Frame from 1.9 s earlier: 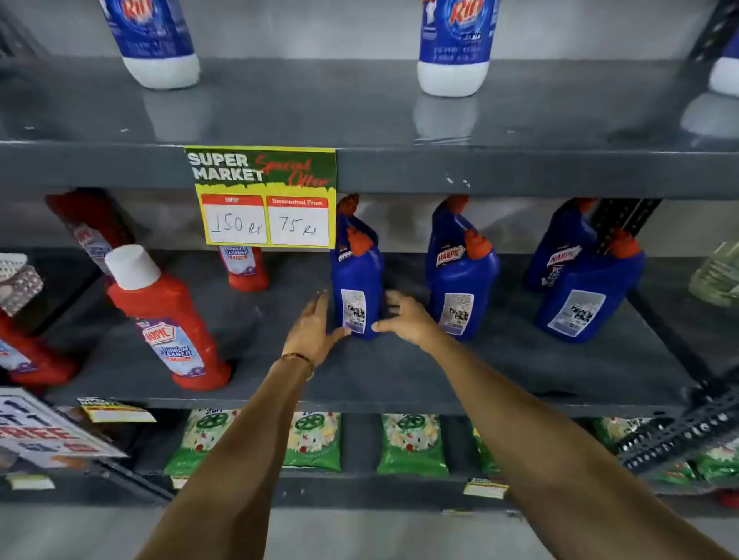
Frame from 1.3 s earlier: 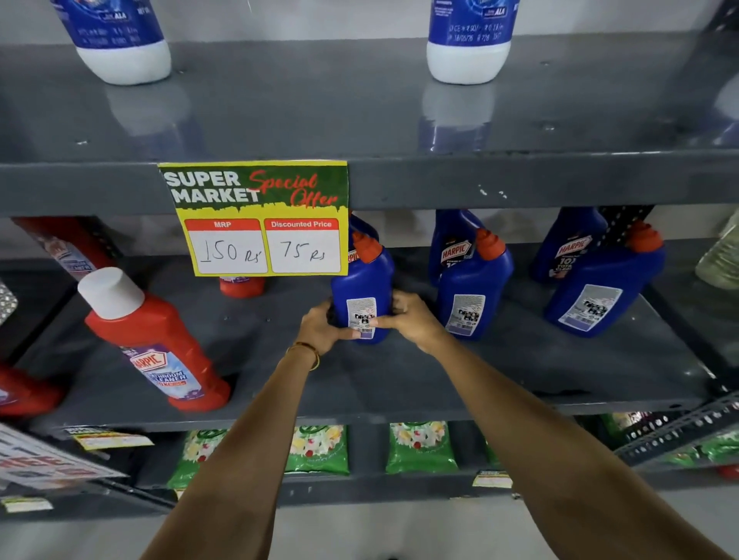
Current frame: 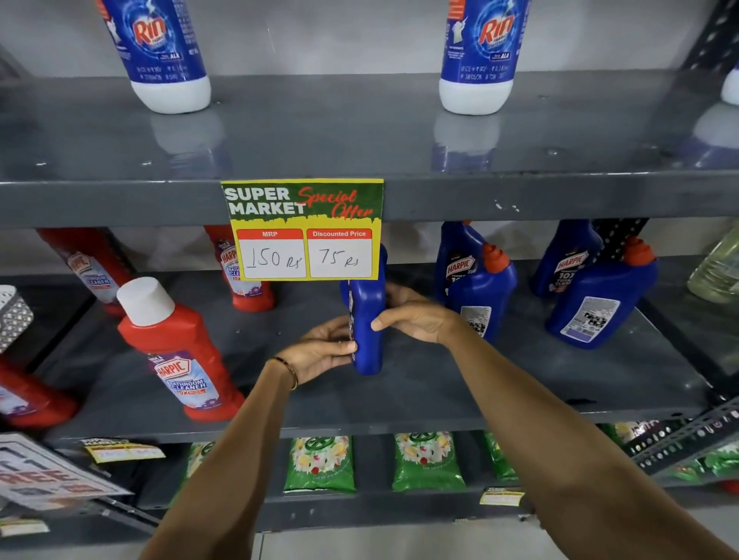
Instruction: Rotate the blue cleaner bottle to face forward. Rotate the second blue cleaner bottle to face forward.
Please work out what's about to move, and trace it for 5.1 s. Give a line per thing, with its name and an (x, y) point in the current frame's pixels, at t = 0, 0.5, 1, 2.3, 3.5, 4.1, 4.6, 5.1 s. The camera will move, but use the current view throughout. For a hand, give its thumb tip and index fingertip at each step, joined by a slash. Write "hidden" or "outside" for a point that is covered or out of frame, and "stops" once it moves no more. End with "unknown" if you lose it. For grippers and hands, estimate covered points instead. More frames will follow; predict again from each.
blue Harpic cleaner bottle: (482, 297) (482, 297) (482, 297) (483, 299) (510, 300) (492, 288) (487, 298) (485, 301)
left hand: (356, 350)/(365, 322) (376, 336)/(346, 315) (383, 343)/(341, 327) (469, 349)/(446, 308) (481, 338)/(472, 318) (488, 329)/(463, 316) (495, 335)/(454, 322) (500, 361)/(460, 349)
right hand: (369, 329)/(351, 295) (380, 309)/(373, 282) (385, 318)/(378, 292) (485, 339)/(487, 316) (507, 324)/(490, 293) (514, 299)/(497, 273) (510, 306)/(496, 279) (543, 336)/(533, 317)

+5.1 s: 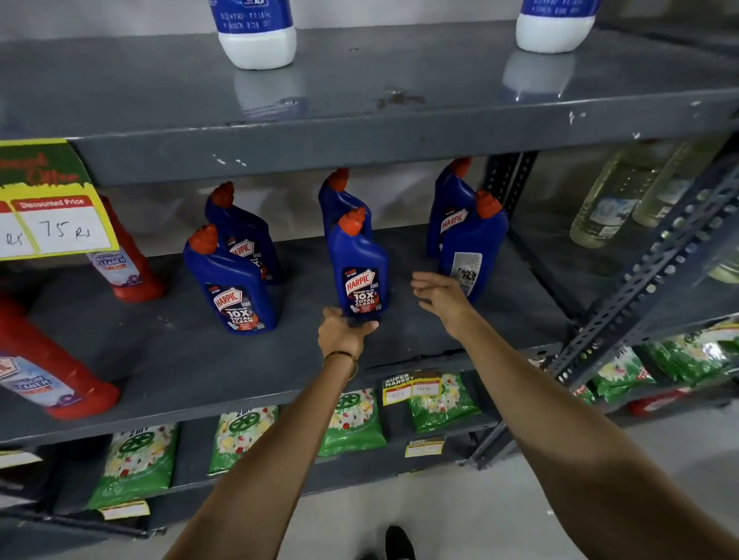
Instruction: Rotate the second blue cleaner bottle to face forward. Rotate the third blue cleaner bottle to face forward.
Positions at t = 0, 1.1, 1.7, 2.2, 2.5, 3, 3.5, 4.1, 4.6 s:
blue Harpic cleaner bottle: (472, 249) (464, 251) (468, 241) (488, 233) (493, 237) (475, 242) (474, 246) (474, 247) (479, 255)
left hand: (378, 322)/(343, 315) (462, 295)/(443, 264) (476, 282)/(451, 259) (485, 273)/(466, 261) (481, 276)/(476, 267) (496, 277)/(454, 266) (480, 282)/(448, 272) (466, 281)/(451, 278) (471, 290)/(453, 288)
right hand: (417, 294)/(412, 276) (470, 281)/(476, 264) (485, 263)/(483, 241) (479, 255)/(478, 233) (494, 253)/(483, 233) (499, 251)/(489, 230) (499, 253)/(487, 235) (485, 273)/(479, 263) (491, 281)/(485, 270)

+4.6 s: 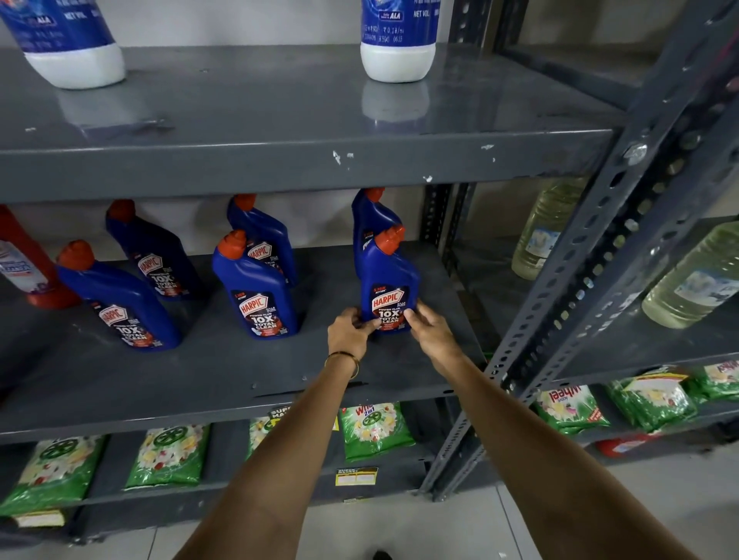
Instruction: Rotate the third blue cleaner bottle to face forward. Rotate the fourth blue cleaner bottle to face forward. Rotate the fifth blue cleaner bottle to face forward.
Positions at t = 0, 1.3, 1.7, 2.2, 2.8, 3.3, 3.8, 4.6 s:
blue Harpic cleaner bottle: (254, 289) (254, 289) (254, 289) (254, 289) (254, 289) (257, 289) (250, 313) (243, 342)
blue Harpic cleaner bottle: (388, 284) (402, 328) stops
left hand: (379, 321)/(366, 316) (392, 366)/(373, 355) (382, 373)/(364, 358) (291, 371)/(279, 359) (223, 344)/(212, 336) (254, 331)/(249, 316) (249, 353)/(242, 340) (240, 382)/(235, 368)
right hand: (404, 311)/(404, 299) (417, 355)/(415, 340) (415, 358)/(424, 344) (403, 378)/(420, 374) (285, 341)/(309, 332) (277, 324)/(288, 309) (275, 348)/(285, 326) (271, 380)/(275, 360)

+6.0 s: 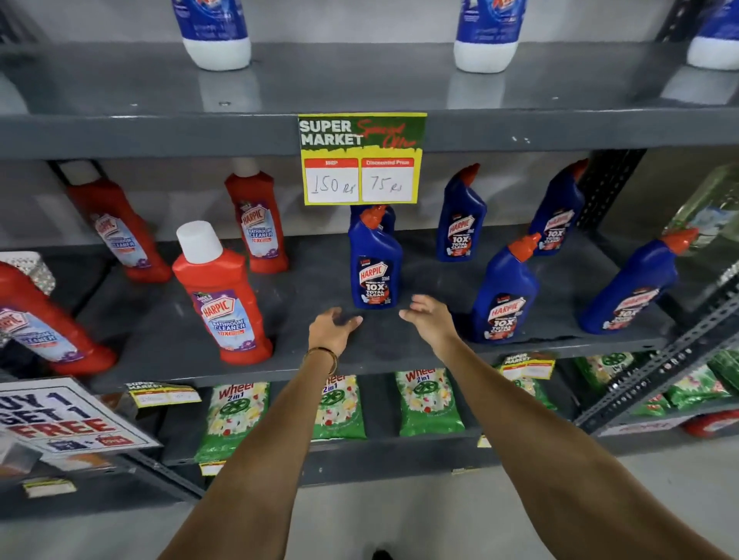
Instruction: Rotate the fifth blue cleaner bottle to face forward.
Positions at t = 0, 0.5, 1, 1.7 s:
blue Harpic cleaner bottle: (375, 262) (375, 261) (381, 276) (385, 299)
left hand: (361, 316)/(339, 309) (368, 294)/(358, 285) (369, 309)/(358, 301) (373, 333)/(359, 323)
right hand: (399, 312)/(412, 297) (388, 290)/(387, 280) (396, 306)/(395, 292) (401, 328)/(402, 316)

